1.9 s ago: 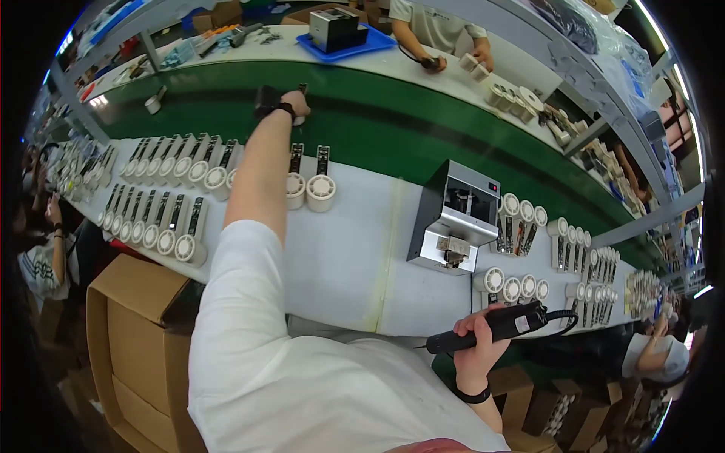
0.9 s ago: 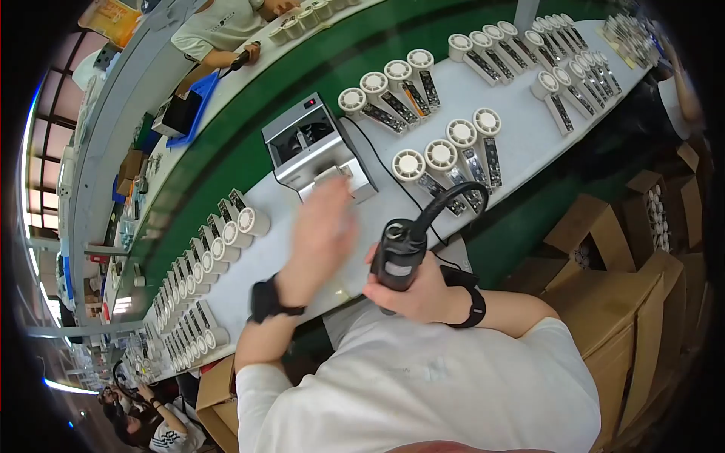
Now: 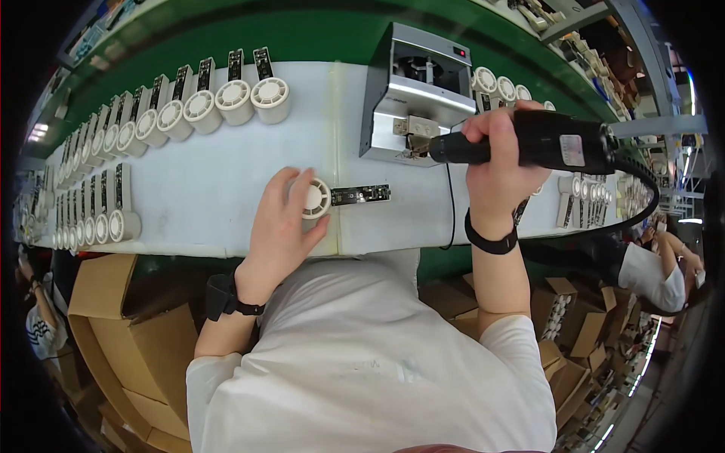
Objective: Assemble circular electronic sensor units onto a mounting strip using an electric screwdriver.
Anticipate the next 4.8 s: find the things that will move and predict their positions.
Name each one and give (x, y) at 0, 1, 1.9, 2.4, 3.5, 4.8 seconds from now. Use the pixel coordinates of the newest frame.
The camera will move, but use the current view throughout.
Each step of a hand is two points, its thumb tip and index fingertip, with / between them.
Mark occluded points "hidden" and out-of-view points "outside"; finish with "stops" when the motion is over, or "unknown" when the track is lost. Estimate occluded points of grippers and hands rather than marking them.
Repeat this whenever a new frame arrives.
black electric screwdriver: (532, 140) (482, 161) (528, 152) (498, 152) (511, 121) (474, 188)
white round-headed unit with circuit board handle: (319, 198) (338, 194) (334, 195) (318, 193) stops
left hand: (319, 213)/(307, 173) (339, 209)/(348, 191) (335, 213)/(344, 185) (322, 214)/(302, 167) stops
right hand: (495, 116)/(516, 100) (444, 144)/(464, 128) (503, 124)/(526, 105) (458, 133)/(474, 114) (481, 106)/(499, 94) (432, 171)/(454, 158)

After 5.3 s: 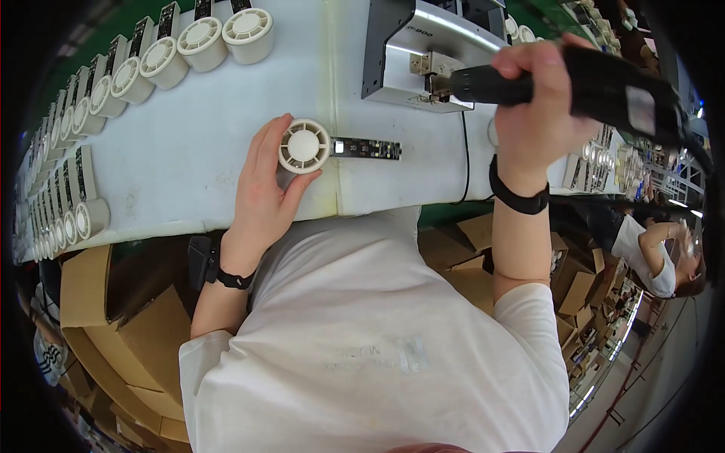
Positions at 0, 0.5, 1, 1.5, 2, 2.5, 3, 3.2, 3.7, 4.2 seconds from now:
black electric screwdriver: (572, 88) (539, 128) (489, 99) (478, 73) (579, 92) (564, 104) (485, 147) (477, 138) (446, 156) (516, 159)
white round-headed unit with circuit board handle: (312, 146) (311, 144) (311, 142) (312, 142) (313, 143) (313, 141) (315, 142) (315, 144) (313, 146) (217, 211)
right hand: (552, 56)/(571, 43) (472, 98)/(510, 57) (402, 81)/(431, 41) (355, 80)/(375, 52) (563, 54)/(579, 43) (535, 66)/(556, 43) (394, 132)/(432, 74) (391, 121)/(426, 72) (378, 138)/(416, 104) (523, 132)/(531, 89)

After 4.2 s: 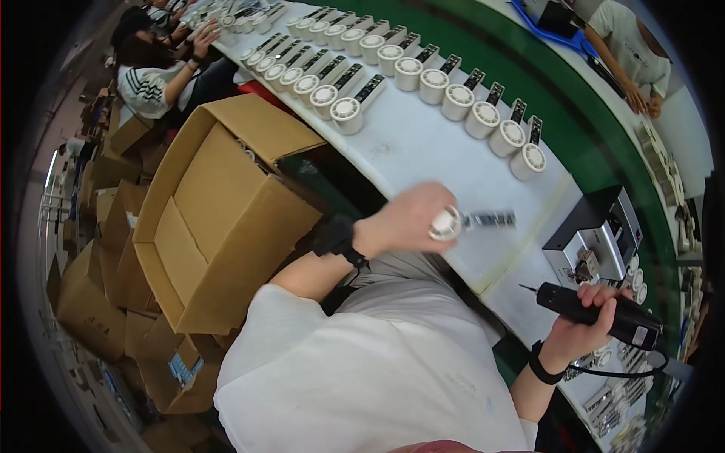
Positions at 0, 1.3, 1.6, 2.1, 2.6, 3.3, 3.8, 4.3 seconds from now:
black electric screwdriver: (598, 315) (558, 409) (575, 417) (640, 315) (635, 293) (614, 311) stops
white round-headed unit with circuit board handle: (449, 223) (373, 127) stops
white round-headed unit with circuit board handle: hidden (593, 346) (584, 337) (548, 261) stops
left hand: (448, 238)/(455, 208) (579, 337)/(598, 340) (569, 339)/(586, 340) (503, 266)/(526, 244) (513, 268)/(523, 268) stops
right hand: (609, 301)/(621, 287) (534, 389)/(557, 373) (557, 409)/(578, 390) (633, 287)/(648, 284) (623, 268)/(634, 265) (602, 286)/(614, 284) (601, 287)/(613, 285) (592, 283)/(604, 280)

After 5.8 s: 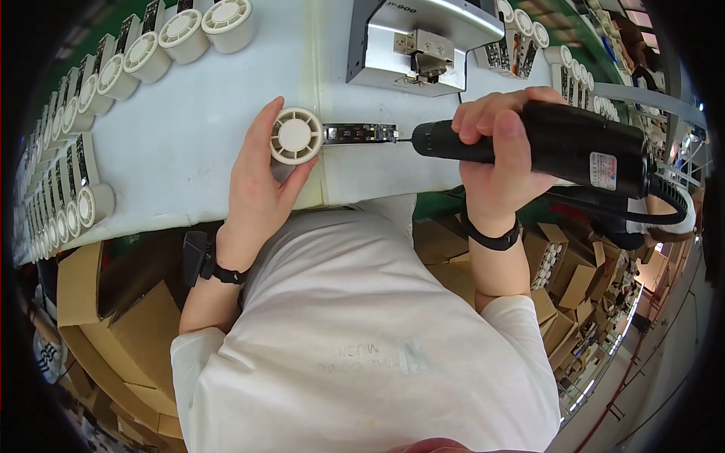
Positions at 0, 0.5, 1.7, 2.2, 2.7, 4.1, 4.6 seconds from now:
black electric screwdriver: (542, 142) (526, 139) (554, 66) (499, 84) (490, 76) (573, 66) (560, 99)
right hand: (503, 117)/(528, 86) (481, 112)/(506, 90) (518, 41)/(539, 13) (406, 61)/(435, 20) (404, 58)/(428, 17) (538, 23)/(560, 11) (513, 53)/(537, 30)

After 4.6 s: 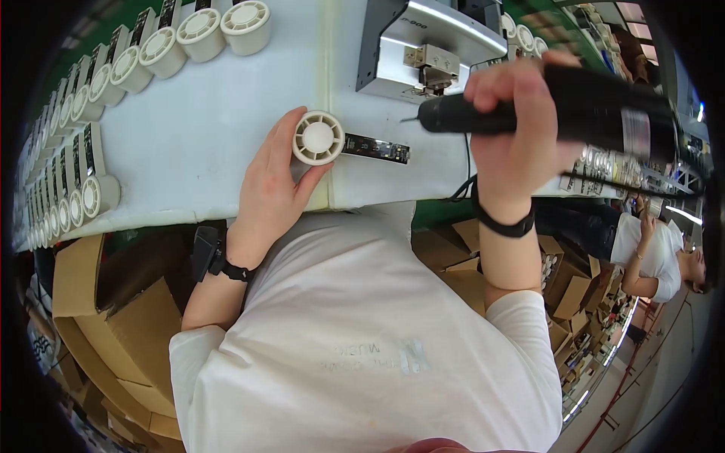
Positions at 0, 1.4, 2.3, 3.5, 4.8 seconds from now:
black electric screwdriver: (555, 113) (461, 162) (507, 183) (595, 235) (528, 133)
white round-headed unit with circuit board handle: (324, 139) (329, 146) (114, 177) (118, 186) (118, 186)
white round-headed unit with circuit board handle: hidden hidden hidden (350, 148) (313, 141)
left hand: (324, 161)/(300, 108) (330, 166)/(330, 117) (132, 170)/(103, 168) (348, 170)/(349, 115) (320, 160)/(291, 111)
right hand: (514, 71)/(537, 49) (393, 150)/(432, 107) (466, 175)/(489, 140) (581, 234)/(584, 189) (510, 117)/(518, 86)

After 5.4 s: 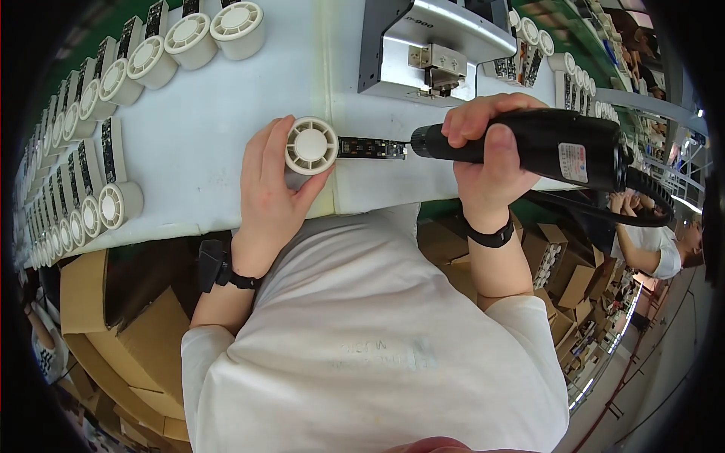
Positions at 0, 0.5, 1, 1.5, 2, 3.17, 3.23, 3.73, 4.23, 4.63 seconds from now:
black electric screwdriver: (527, 143) (571, 85) (546, 176) (536, 176) (526, 185) (562, 120) (554, 139) (496, 121) (491, 125) (594, 105)
right hand: (481, 123)/(502, 93) (572, 61)/(572, 32) (538, 172)/(544, 116) (531, 174)/(539, 123) (513, 184)/(519, 137) (554, 93)/(556, 48) (545, 115)/(549, 60) (425, 104)/(447, 42) (385, 118)/(406, 58) (613, 94)/(605, 54)

